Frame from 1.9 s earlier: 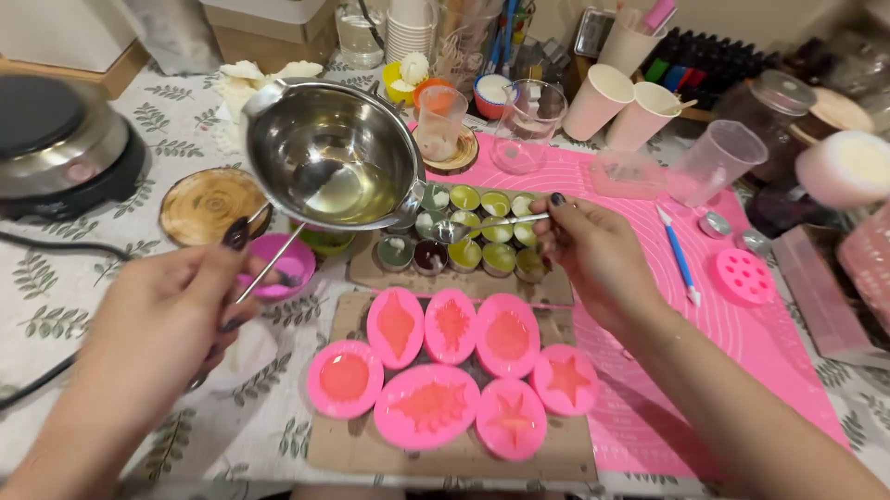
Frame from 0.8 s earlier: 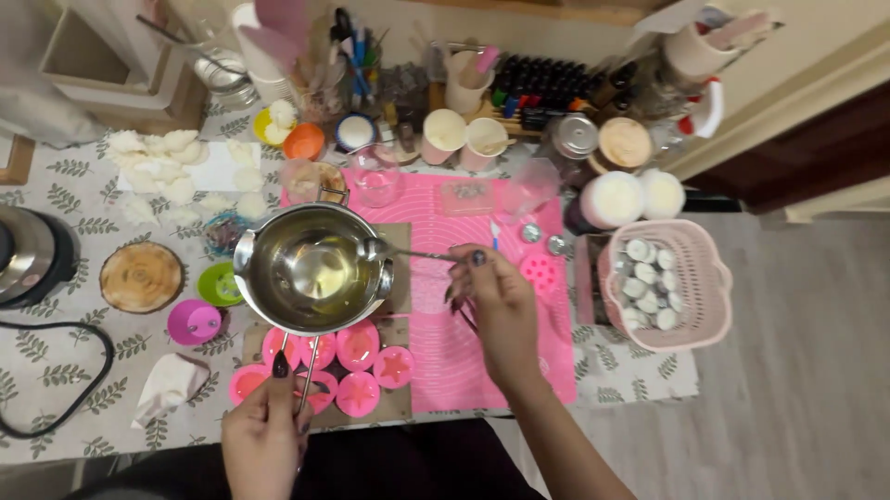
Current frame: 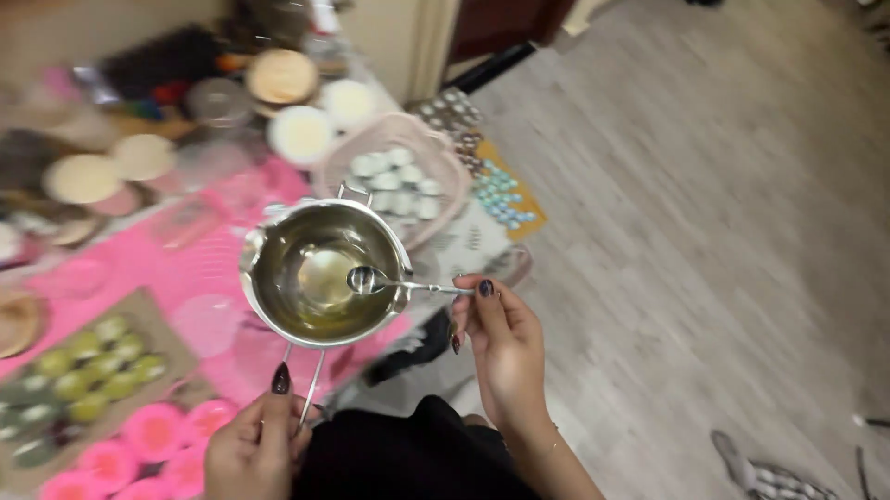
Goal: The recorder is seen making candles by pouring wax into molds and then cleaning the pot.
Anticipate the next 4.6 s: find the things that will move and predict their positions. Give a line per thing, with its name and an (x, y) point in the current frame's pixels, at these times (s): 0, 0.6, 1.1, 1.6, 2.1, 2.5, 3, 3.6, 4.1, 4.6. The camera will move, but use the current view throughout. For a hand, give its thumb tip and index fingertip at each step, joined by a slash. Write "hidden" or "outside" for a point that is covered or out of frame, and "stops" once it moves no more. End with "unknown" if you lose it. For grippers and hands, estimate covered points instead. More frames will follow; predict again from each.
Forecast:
steel melting pot: (325, 272) (608, 240) (770, 185) (754, 145) (758, 135) (775, 123) (698, 130) (602, 181) (501, 265) (273, 415)
small metal spoon: (409, 285) (697, 230) (831, 182) (827, 122) (820, 109) (814, 106) (769, 105) (670, 146) (553, 223) (321, 368)
left hand: (281, 393)/(311, 415) (578, 320)/(584, 343) (720, 238)/(724, 267) (747, 219)/(761, 233) (754, 199)/(769, 225) (762, 188)/(773, 211) (703, 206)/(714, 218) (642, 256)/(658, 258) (560, 340)/(581, 335) (341, 497)/(387, 468)
right hand: (487, 288)/(459, 283) (752, 246)/(722, 240) outside/(869, 189) (888, 109)/(862, 115) (873, 91)/(846, 99) (866, 90)/(839, 98) (813, 97)/(788, 100) (696, 119)/(673, 130) (580, 177)/(559, 188) (365, 309)/(345, 324)

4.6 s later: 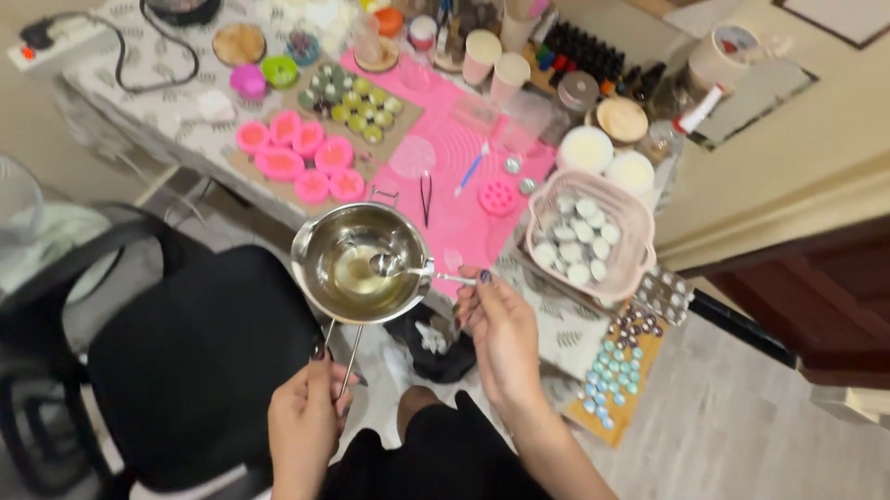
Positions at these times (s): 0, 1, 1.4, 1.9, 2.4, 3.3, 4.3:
steel melting pot: (362, 262) (283, 171) (240, 113) (200, 48) (147, 4) (221, 73) (240, 90)
small metal spoon: (424, 272) (295, 151) (333, 87) (356, 73) stops
crumpled white tissue: (214, 106) (214, 106) (214, 106) (214, 106) (163, 113) (192, 11) (182, 40)
left hand: (321, 352)/(353, 383) (212, 186)/(243, 221) (155, 109)/(180, 141) (107, 28)/(127, 63) outside/(74, 20) (81, 28)/(100, 72) (119, 65)/(136, 97)
right hand: (485, 282)/(463, 274) (320, 150)/(309, 143) (353, 90)/(347, 86) (346, 59)/(356, 61) (178, 134)/(173, 113) (210, 11)/(215, 16) (203, 39)/(198, 45)

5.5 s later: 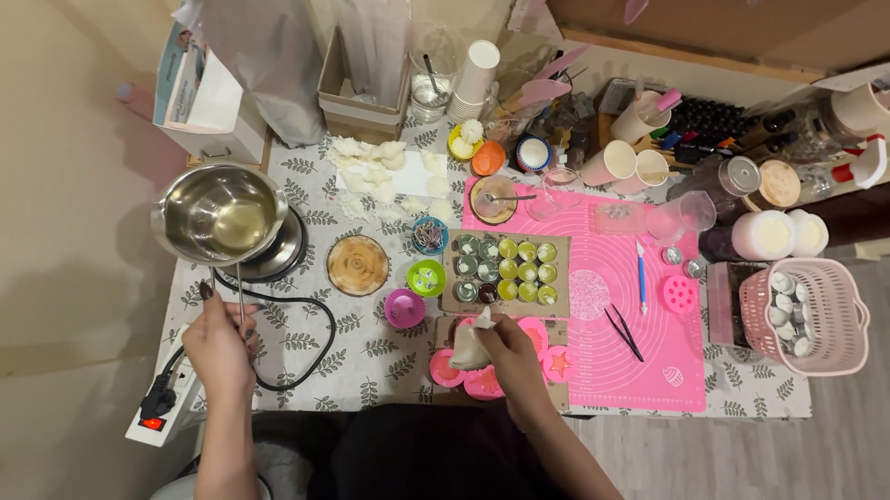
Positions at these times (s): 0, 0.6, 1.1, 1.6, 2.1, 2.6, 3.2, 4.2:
crumpled white tissue: (471, 343) (524, 331) (605, 352) (606, 376) (578, 427) (640, 409) (728, 403) (689, 361)
left hand: (211, 290)/(247, 313) (235, 342)/(149, 356) (419, 341)/(372, 290) (444, 304)/(413, 256) (435, 303)/(405, 253) (464, 339)/(429, 295) (675, 408)/(660, 369) (624, 330)/(603, 310)
right hand: (484, 328)/(474, 321) (539, 325)/(529, 315) (620, 352)/(620, 341) (623, 378)/(618, 367) (593, 421)/(583, 411) (651, 412)/(645, 399) (725, 404)/(720, 390) (702, 319)/(712, 308)

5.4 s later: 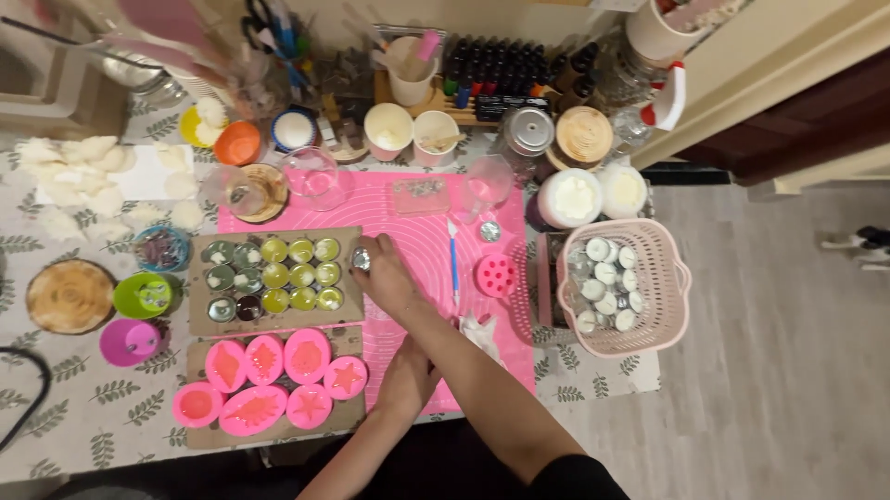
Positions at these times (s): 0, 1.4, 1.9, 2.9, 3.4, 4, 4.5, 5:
empty aluminium tealight cup: (362, 258) (306, 354) (174, 361) (185, 331) (186, 332) (179, 326) (211, 293) (211, 293)
empty aluminium tealight cup: (488, 231) (426, 309) (362, 271) (337, 258) (324, 257) (316, 253) stops
left hand: (443, 359)/(430, 330) (317, 364)/(290, 344) (185, 377)/(154, 351) (186, 345)/(170, 313) (189, 346)/(170, 313) (180, 341)/(159, 308) (196, 315)/(193, 280) (192, 319)/(186, 283)
right hand: (354, 272)/(358, 242) (420, 320)/(423, 296) (367, 282)/(367, 254) (354, 268)/(351, 241) (350, 270)/(346, 241) (368, 270)/(371, 249) (402, 302)/(408, 284) (416, 314)/(421, 296)

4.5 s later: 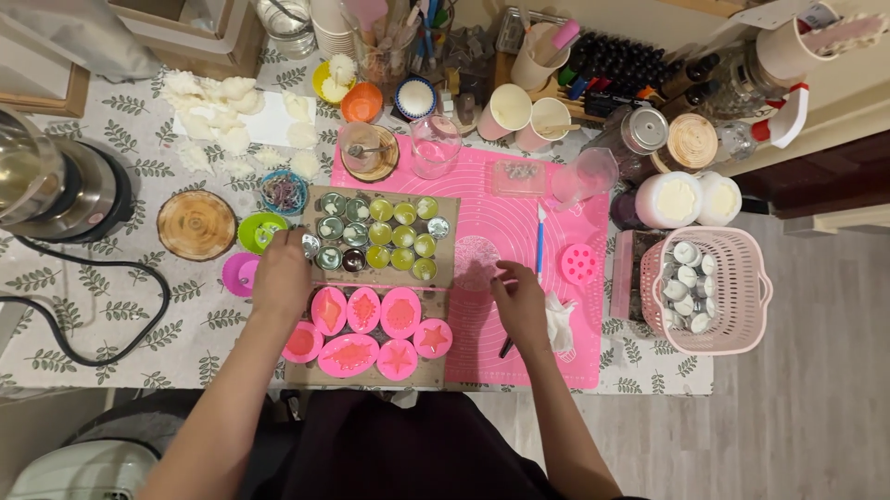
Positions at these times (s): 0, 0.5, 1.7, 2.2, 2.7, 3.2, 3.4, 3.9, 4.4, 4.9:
empty aluminium tealight cup: (309, 246) (309, 247) (317, 240) (313, 239) (315, 235) (311, 235) (312, 234) (344, 216) (372, 212) (369, 214)
left hand: (301, 265)/(302, 231) (298, 268)/(295, 233) (301, 242)/(297, 249) (300, 242)/(295, 248) (302, 238)/(295, 247) (305, 242)/(300, 242) (303, 243)/(298, 240) (329, 217)/(326, 214) (358, 209)/(356, 213) (355, 215)/(351, 213)
right hand: (496, 280)/(500, 264) (511, 293)/(514, 277) (463, 287)/(463, 272) (363, 282)/(335, 277) (357, 279)/(342, 272) (359, 289)/(353, 285) (360, 291)/(349, 284) (466, 270)/(458, 265) (453, 221)/(457, 218) (456, 220)/(457, 223)

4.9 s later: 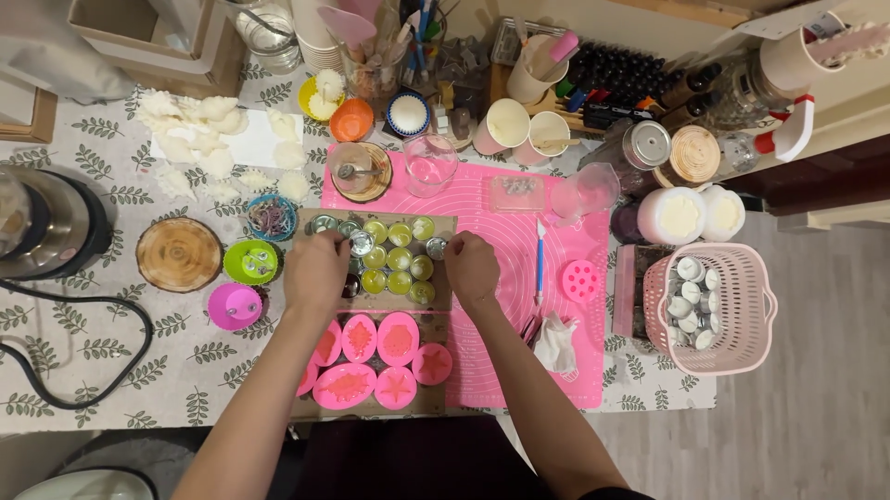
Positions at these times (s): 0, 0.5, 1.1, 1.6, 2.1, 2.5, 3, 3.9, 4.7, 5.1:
steel melting pot: (6, 215) (6, 215) (6, 215) outside outside (106, 234) (218, 232) (194, 244) (179, 250) (187, 252)
empty aluminium tealight cup: (360, 243) (353, 243) (353, 243) (353, 243) (353, 243) (353, 243) (353, 243) (356, 243) (371, 245) (389, 243)
empty aluminium tealight cup: (437, 249) (390, 241) (362, 252) (362, 252) (362, 252) (362, 252) (362, 252) hidden hidden (395, 268)
left hand: (346, 244)/(341, 240) (329, 249)/(317, 239) (47, 354)/outside outside/(17, 330) (29, 296)/(21, 325) (147, 338)/(154, 356) (244, 327)/(250, 348) (230, 341)/(238, 363) (217, 350)/(226, 370) (222, 350)/(229, 372)
right hand: (450, 244)/(452, 247) (406, 234)/(411, 235) (433, 284)/(434, 276) (453, 308)/(455, 296) (515, 348)/(530, 350) (415, 237)/(428, 221) (403, 171)/(393, 162) (367, 229)/(364, 223) (383, 231)/(384, 230) (407, 254)/(411, 255)

